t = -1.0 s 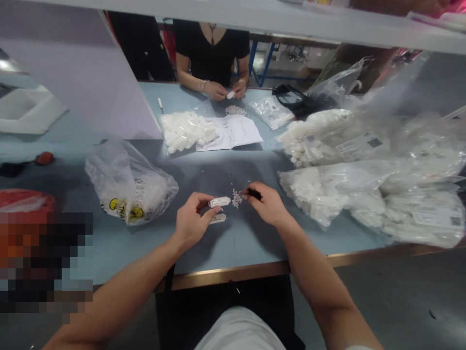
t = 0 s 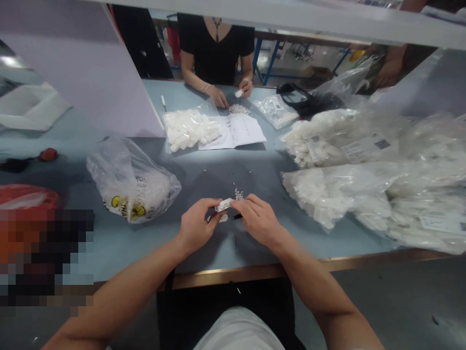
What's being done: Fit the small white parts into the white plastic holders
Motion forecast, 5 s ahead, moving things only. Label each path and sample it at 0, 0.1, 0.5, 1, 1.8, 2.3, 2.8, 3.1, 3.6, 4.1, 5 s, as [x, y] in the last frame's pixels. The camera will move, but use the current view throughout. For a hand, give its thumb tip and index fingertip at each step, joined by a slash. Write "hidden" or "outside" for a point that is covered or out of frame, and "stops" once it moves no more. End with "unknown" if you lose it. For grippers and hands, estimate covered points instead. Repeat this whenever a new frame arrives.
white oblong plastic holder: [224, 204] [224, 204] [220, 201] [225, 204] [227, 204] [224, 205] [225, 206] [210, 193] [209, 199] [214, 202] [217, 204]
black tweezers: [238, 217] [237, 217] [228, 223] hidden hidden hidden hidden hidden [263, 188] [249, 198] [240, 201]
left hand: [221, 210]/[221, 204] [221, 210]/[221, 204] [220, 207]/[214, 202] [223, 210]/[218, 204] [226, 210]/[224, 204] [225, 208]/[222, 203] [227, 214]/[224, 203] [210, 197]/[209, 190] [206, 200]/[207, 198] [211, 205]/[213, 201] [214, 207]/[216, 203]
right hand: [242, 210]/[228, 207] [239, 211]/[227, 203] [233, 216]/[222, 199] [230, 205]/[226, 200] [230, 207]/[226, 202] [230, 205]/[225, 202] [230, 204]/[226, 208] [249, 186]/[242, 187] [254, 183]/[248, 184] [254, 186]/[242, 186] [230, 201]/[230, 203]

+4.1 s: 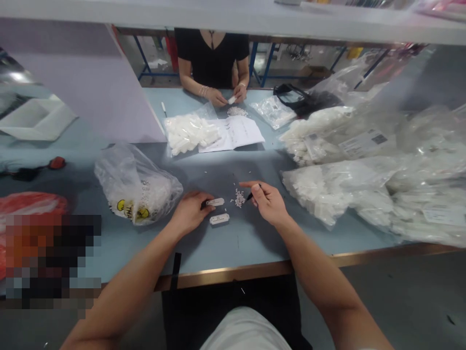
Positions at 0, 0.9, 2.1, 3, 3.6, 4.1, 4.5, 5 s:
black tweezers: [249, 197] [240, 201] [239, 200] [238, 200] [237, 199] [239, 198] [238, 199] [236, 201]
right hand: [253, 185]/[242, 186] [231, 201]/[231, 203] [230, 200]/[231, 203] [228, 200]/[230, 204] [228, 200]/[228, 203] [230, 198]/[231, 202] [230, 199]/[230, 202] [228, 201]/[228, 204]

